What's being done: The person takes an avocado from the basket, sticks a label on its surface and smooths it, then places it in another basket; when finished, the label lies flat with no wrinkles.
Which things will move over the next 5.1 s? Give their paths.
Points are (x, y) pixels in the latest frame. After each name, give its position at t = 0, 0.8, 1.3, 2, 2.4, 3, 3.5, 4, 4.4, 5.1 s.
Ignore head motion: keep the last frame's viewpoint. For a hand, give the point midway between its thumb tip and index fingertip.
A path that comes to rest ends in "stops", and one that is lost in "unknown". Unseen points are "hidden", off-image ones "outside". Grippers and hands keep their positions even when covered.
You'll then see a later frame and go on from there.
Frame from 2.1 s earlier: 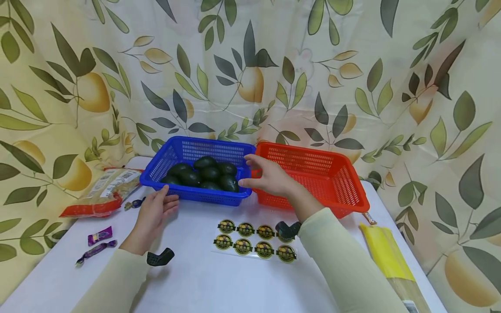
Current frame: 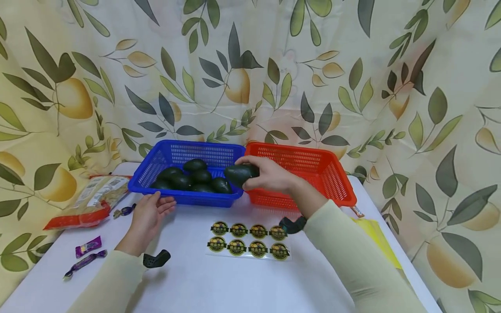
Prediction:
dark green avocado: (241, 173) (254, 213) (251, 213) (255, 212) stops
round gold and black sticker: (220, 229) (220, 229) (220, 229) (220, 229) (220, 229) (219, 233) (229, 230) (240, 230) (250, 216) (255, 210)
left hand: (169, 192) (215, 213) (224, 226) (223, 229) (223, 231) (223, 232) (227, 229) (246, 229) (252, 218) (261, 210)
right hand: (248, 177) (263, 214) (263, 213) (238, 226) (226, 230) (229, 228) (239, 224) (252, 224) (266, 218) (271, 213)

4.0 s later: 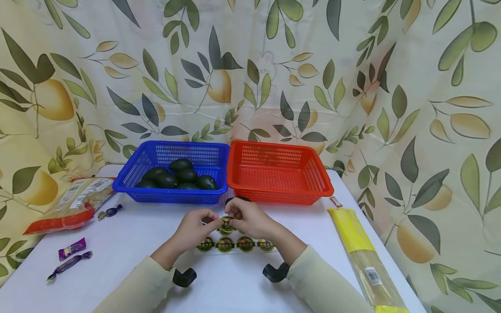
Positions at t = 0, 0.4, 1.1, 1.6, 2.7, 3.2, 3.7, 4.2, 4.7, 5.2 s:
dark green avocado: (239, 203) (239, 203) (239, 203) (242, 208) (244, 209) (243, 209) (243, 210) (244, 208) (256, 212) (267, 168)
round gold and black sticker: (225, 224) (235, 210) (241, 205) (242, 207) (243, 207) (242, 207) (243, 208) (244, 207) (258, 210) (271, 165)
left hand: (231, 222) (237, 212) (245, 204) (247, 207) (252, 204) (250, 207) (248, 208) (248, 209) (250, 199) (253, 187)
right hand: (237, 217) (249, 211) (255, 207) (258, 203) (253, 204) (252, 205) (254, 205) (250, 206) (263, 211) (276, 169)

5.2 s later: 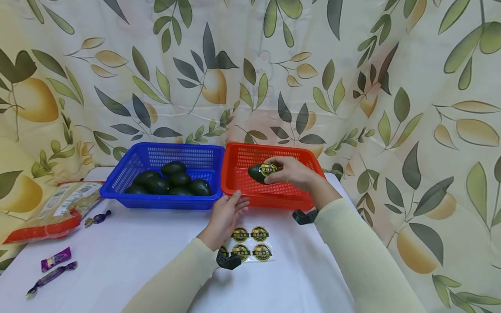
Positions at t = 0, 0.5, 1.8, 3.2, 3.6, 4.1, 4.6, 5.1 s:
dark green avocado: (263, 173) (250, 158) hidden (246, 168) stops
dark green avocado: (179, 180) (179, 180) (179, 180) (182, 175) (198, 166) (236, 216) (230, 216) (228, 214)
round gold and black sticker: (268, 170) (252, 155) hidden (248, 167) stops
left hand: (249, 192) (249, 192) (158, 197) (147, 195) (147, 195) (148, 195) (147, 194) (152, 196)
right hand: (272, 173) (259, 159) (200, 162) (187, 171) (210, 167) (246, 216) (242, 215) (246, 212)

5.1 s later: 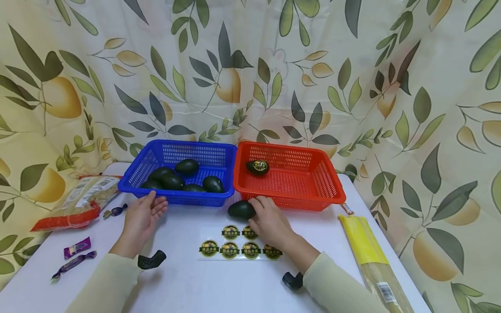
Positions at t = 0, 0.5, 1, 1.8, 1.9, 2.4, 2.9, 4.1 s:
dark green avocado: (242, 210) (237, 223) stops
round gold and black sticker: (230, 232) (230, 232) (230, 232) (227, 243) (229, 242) (236, 238) (242, 220) (241, 217)
left hand: (167, 192) (228, 233) (230, 242) (229, 245) (229, 245) (241, 236) (246, 221) (242, 216)
right hand: (257, 211) (242, 232) (237, 239) (236, 238) (237, 237) (245, 230) (257, 226) (256, 217)

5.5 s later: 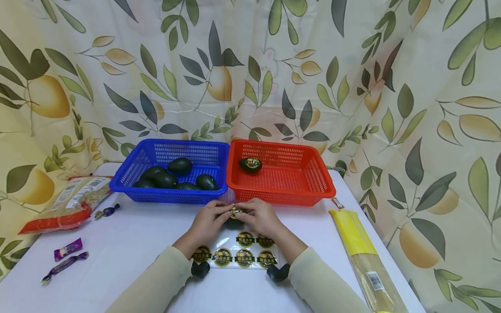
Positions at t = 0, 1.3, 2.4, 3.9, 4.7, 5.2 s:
dark green avocado: (234, 218) (256, 216) (273, 164) (273, 174) stops
round gold and black sticker: (235, 212) (260, 211) (275, 161) hidden (270, 176) (270, 176)
left hand: (241, 209) (245, 204) (257, 194) (155, 192) stops
right hand: (244, 210) (265, 211) (283, 162) (203, 157) (186, 163) (185, 163)

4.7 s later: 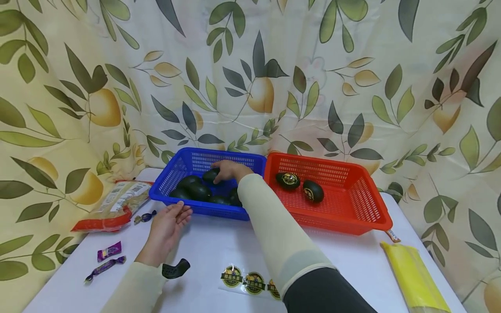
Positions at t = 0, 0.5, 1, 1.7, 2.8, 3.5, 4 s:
dark green avocado: (214, 176) (213, 175) (225, 171) (274, 234) stops
left hand: (191, 201) (191, 201) (190, 202) (191, 202) (255, 249) (278, 270) (284, 263)
right hand: (221, 173) (220, 173) (233, 173) (281, 235) (294, 251) (292, 267) (297, 260)

